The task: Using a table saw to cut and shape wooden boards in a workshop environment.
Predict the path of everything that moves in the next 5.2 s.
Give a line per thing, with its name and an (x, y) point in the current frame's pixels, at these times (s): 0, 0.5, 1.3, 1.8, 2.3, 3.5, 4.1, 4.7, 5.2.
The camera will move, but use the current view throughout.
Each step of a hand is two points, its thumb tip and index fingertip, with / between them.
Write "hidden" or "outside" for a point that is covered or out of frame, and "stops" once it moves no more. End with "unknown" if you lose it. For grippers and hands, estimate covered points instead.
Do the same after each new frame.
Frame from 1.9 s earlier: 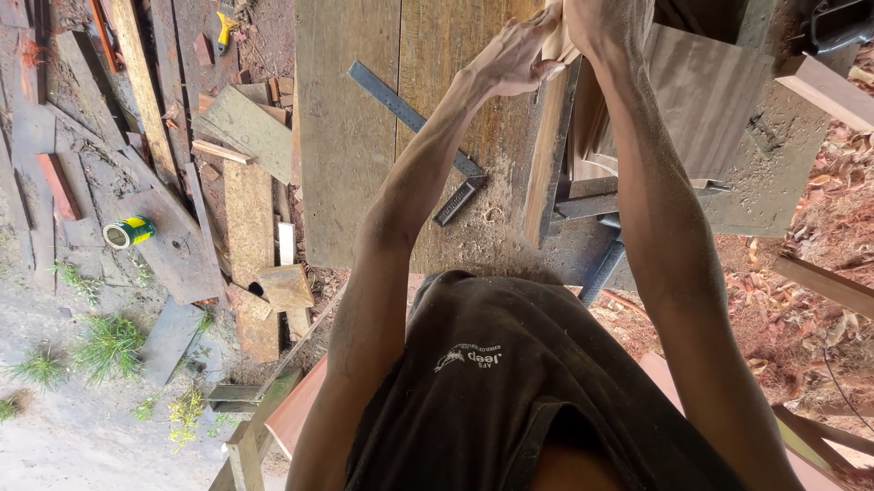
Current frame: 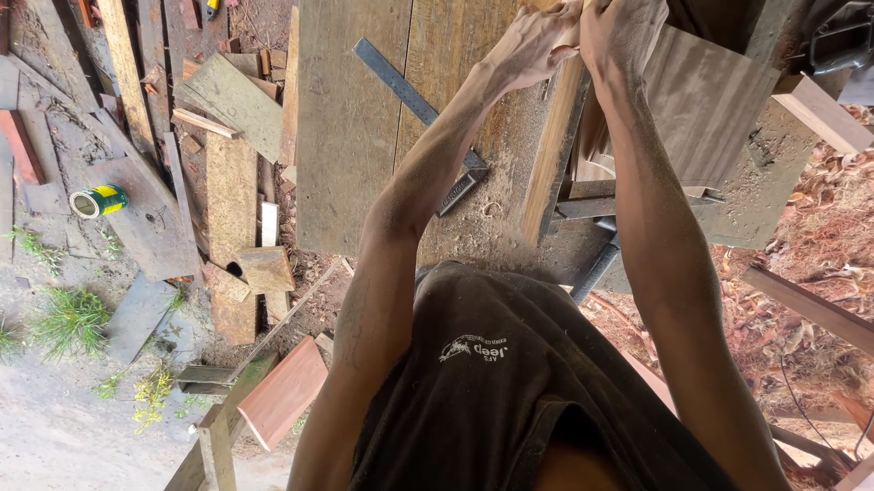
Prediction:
light wooden board with grooved edge: (571, 11) (575, 18) (579, 15) (580, 8) (583, 7) outside outside (522, 273) (526, 282)
left hand: (575, 46)/(584, 10) (583, 44)/(580, 16) (580, 41)/(579, 10) (584, 35)/(576, 30) (584, 29)/(582, 15) (584, 9)/(581, 3) outside (464, 129)/(485, 128) (462, 215)/(493, 196)
right hand: outside outside outside/(616, 7) outside outside outside outside (526, 395)/(555, 364) (529, 375)/(562, 359)

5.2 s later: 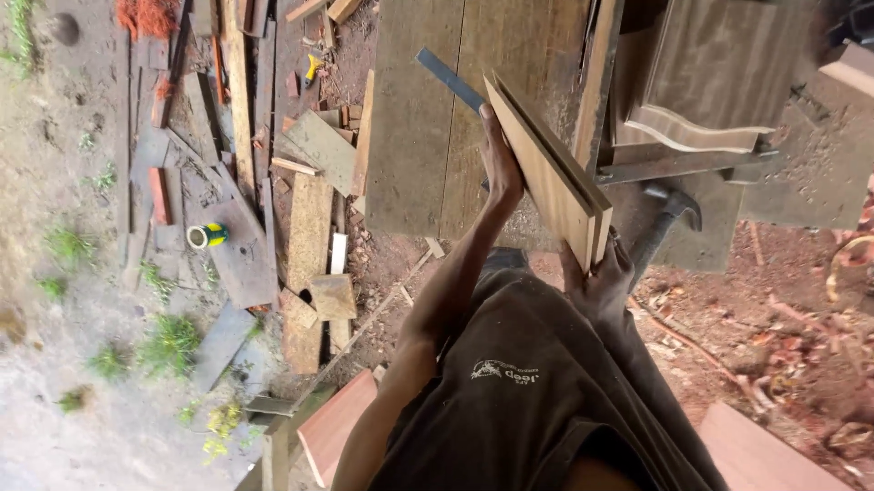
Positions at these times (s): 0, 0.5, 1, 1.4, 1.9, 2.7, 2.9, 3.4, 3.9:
light wooden board with grooved edge: (549, 170) (536, 191) (596, 126) (591, 119) (598, 93) (592, 69) (596, 60) (594, 53) (590, 51)
left hand: (491, 117)/(520, 120) (492, 124)/(516, 136) (554, 233)/(546, 180) (571, 188)/(571, 141) (571, 160)/(585, 126) (574, 134)/(585, 112) (575, 129)/(585, 115) (578, 112)/(588, 95) (579, 104)/(588, 81)
right hand: (556, 245)/(586, 231) (553, 253)/(568, 247) (616, 137)/(627, 134) (617, 69)/(622, 63) (588, 117)/(624, 84) (590, 82)/(632, 52) (605, 72)/(624, 58) (599, 54)/(633, 21) (581, 59)/(626, 32)

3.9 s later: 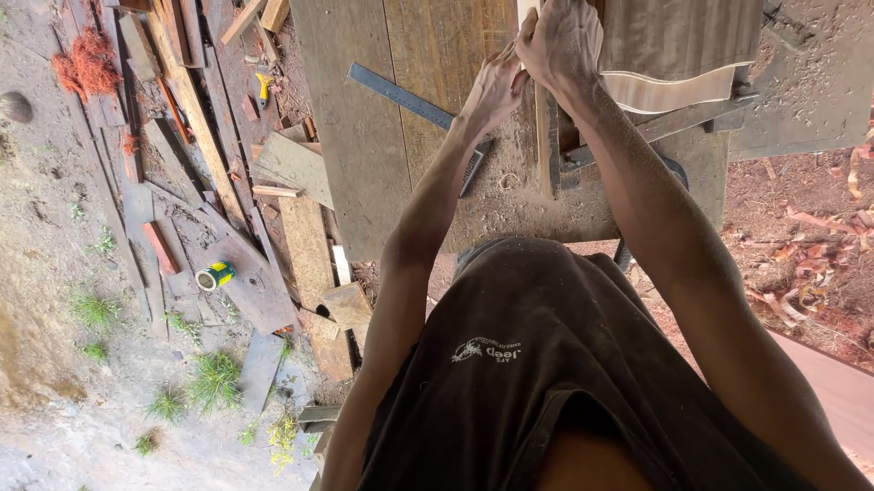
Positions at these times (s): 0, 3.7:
light wooden board with grooved edge: (527, 8) outside
left hand: (528, 68)/(532, 43) outside
right hand: (520, 17)/outside outside

